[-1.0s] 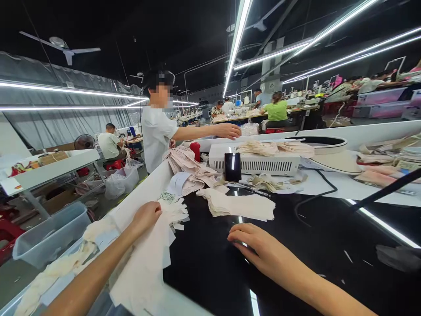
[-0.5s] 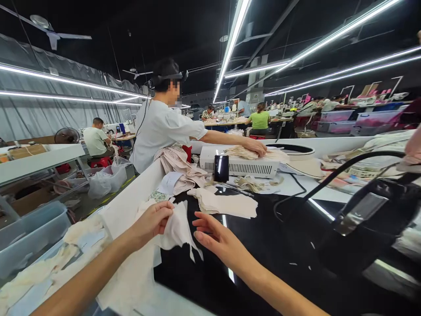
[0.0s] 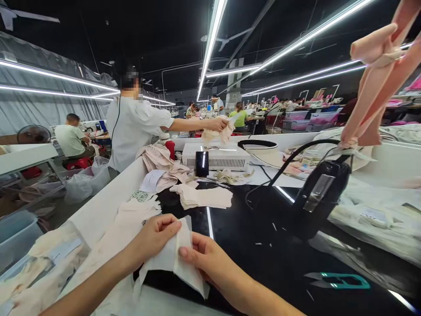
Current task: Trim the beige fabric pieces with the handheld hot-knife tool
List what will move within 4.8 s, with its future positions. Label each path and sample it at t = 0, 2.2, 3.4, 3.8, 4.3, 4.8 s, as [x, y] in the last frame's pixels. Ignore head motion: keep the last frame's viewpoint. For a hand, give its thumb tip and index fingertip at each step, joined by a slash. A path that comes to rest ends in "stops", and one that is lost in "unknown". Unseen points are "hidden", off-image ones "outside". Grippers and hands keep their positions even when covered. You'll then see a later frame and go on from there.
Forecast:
black handheld hot-knife tool: [320, 198] hidden [269, 208] [270, 208] [267, 208] [265, 209]
beige fabric piece: [172, 256] [189, 282] [194, 287] stops
left hand: [185, 222]/[177, 235] [234, 285]/[241, 276] [247, 294]/[243, 277] stops

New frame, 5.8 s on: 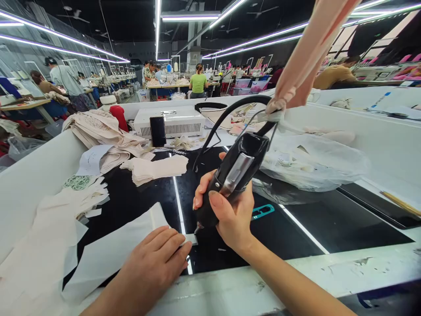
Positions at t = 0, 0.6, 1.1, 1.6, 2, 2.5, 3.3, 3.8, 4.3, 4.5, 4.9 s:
black handheld hot-knife tool: [232, 178] [230, 179] [232, 177] [238, 185] [237, 186] [238, 182] [229, 177] [227, 185] [234, 184] [233, 186] [231, 186]
left hand: [187, 256]/[191, 245] [187, 250]/[190, 238] [188, 251]/[190, 239] [188, 252]/[191, 239] [180, 254]/[185, 243] [175, 252]/[182, 242] stops
right hand: [208, 189]/[219, 177] [203, 190]/[215, 177] [202, 189]/[217, 178] [207, 195]/[220, 183] [206, 197]/[221, 181] [209, 192]/[223, 178] [199, 185]/[213, 176] [199, 198]/[211, 181] [204, 193]/[218, 181] [205, 196]/[219, 179] [204, 197]/[216, 183]

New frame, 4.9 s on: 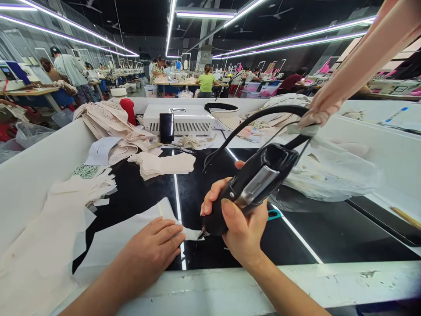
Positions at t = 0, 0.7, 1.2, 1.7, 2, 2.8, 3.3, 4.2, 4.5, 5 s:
black handheld hot-knife tool: [249, 187] [237, 165] [221, 169] [207, 171] [203, 172] [212, 172] [218, 173] [215, 175] [218, 173] [214, 171]
beige fabric piece: [132, 237] [160, 234] [162, 251] [160, 252] [159, 254] [160, 253] [160, 255] stops
left hand: [180, 247]/[187, 238] [167, 242]/[173, 249] [173, 236]/[182, 219] [172, 236]/[180, 219] [172, 236]/[184, 219] [171, 235]/[177, 225] [170, 236]/[176, 225] [168, 236]/[178, 221] stops
right hand: [221, 195]/[232, 183] [210, 169]/[226, 160] [197, 177]/[212, 165] [184, 180]/[201, 164] [179, 181]/[196, 162] unknown

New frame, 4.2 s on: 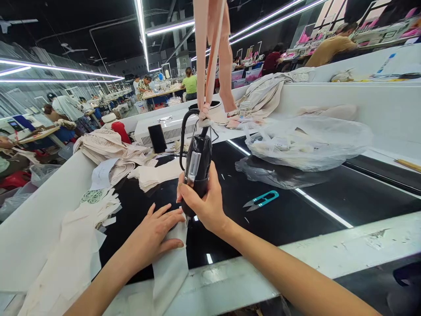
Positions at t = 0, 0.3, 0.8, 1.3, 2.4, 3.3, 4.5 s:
black handheld hot-knife tool: [197, 173] [198, 171] [195, 170] [193, 176] [195, 185] [199, 172] [214, 177]
beige fabric piece: [170, 263] [171, 263] [172, 264] [171, 267] [171, 267] [166, 253] [167, 263]
left hand: [178, 242]/[184, 225] [178, 242]/[185, 224] [179, 243]/[185, 225] [179, 243]/[185, 223] [180, 243]/[189, 217] [161, 247]/[177, 251] [166, 232]/[174, 229]
right hand: [177, 183]/[190, 169] [177, 180]/[191, 166] [176, 179]/[188, 165] [174, 187]/[187, 176] [172, 197]/[185, 178] [177, 184]/[187, 173] [192, 195]/[197, 171]

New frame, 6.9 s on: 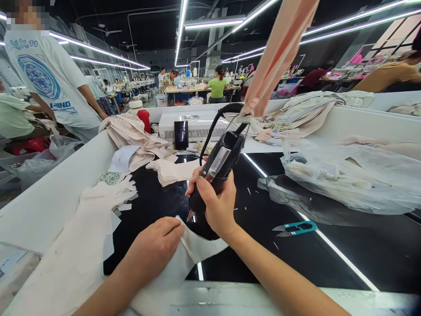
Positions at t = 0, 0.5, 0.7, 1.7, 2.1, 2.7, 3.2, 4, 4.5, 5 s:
black handheld hot-knife tool: [216, 171] [229, 178] [221, 179] [225, 180] [236, 181] [257, 193] [238, 190] [222, 185] [243, 170] [294, 154]
beige fabric piece: [175, 265] [177, 268] [177, 268] [174, 269] [176, 270] [176, 267] [174, 267] [174, 267] [185, 254] [177, 252]
left hand: [177, 232]/[186, 228] [189, 239]/[195, 238] [187, 242]/[193, 241] [177, 244]/[193, 241] [180, 243]/[193, 242] [201, 255]/[207, 252] [197, 256]/[208, 252] [196, 254]/[208, 248] [196, 236]/[198, 235] [187, 208]/[189, 211]
right hand: [193, 176]/[204, 173] [206, 185]/[218, 177] [200, 186]/[212, 180] [203, 188]/[214, 181] [213, 188]/[225, 183] [234, 201]/[250, 193] [218, 197]/[234, 190] [204, 192]/[217, 187] [227, 180]/[230, 168] [196, 230]/[189, 221]

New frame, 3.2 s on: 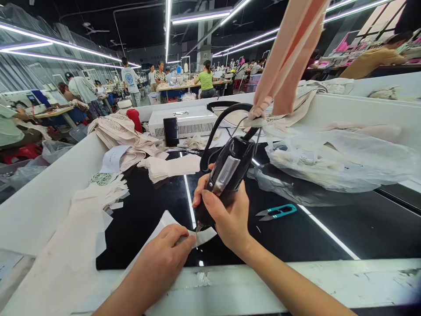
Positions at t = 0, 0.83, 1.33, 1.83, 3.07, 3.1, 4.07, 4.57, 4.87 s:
black handheld hot-knife tool: [225, 180] [210, 177] [230, 161] [275, 142] stops
beige fabric piece: [161, 255] [161, 254] [174, 243] [164, 241] [174, 167] [174, 167] [171, 166] stops
left hand: [187, 244]/[197, 240] [186, 243]/[198, 237] [187, 227]/[190, 226] [177, 201]/[180, 204] unknown
right hand: [197, 187]/[213, 179] [185, 183]/[198, 178] [207, 171]/[212, 160] [185, 221]/[179, 213] [182, 157]/[183, 153] [182, 157]/[183, 153] [172, 191]/[165, 194] [166, 203]/[161, 209] [165, 207]/[161, 216]

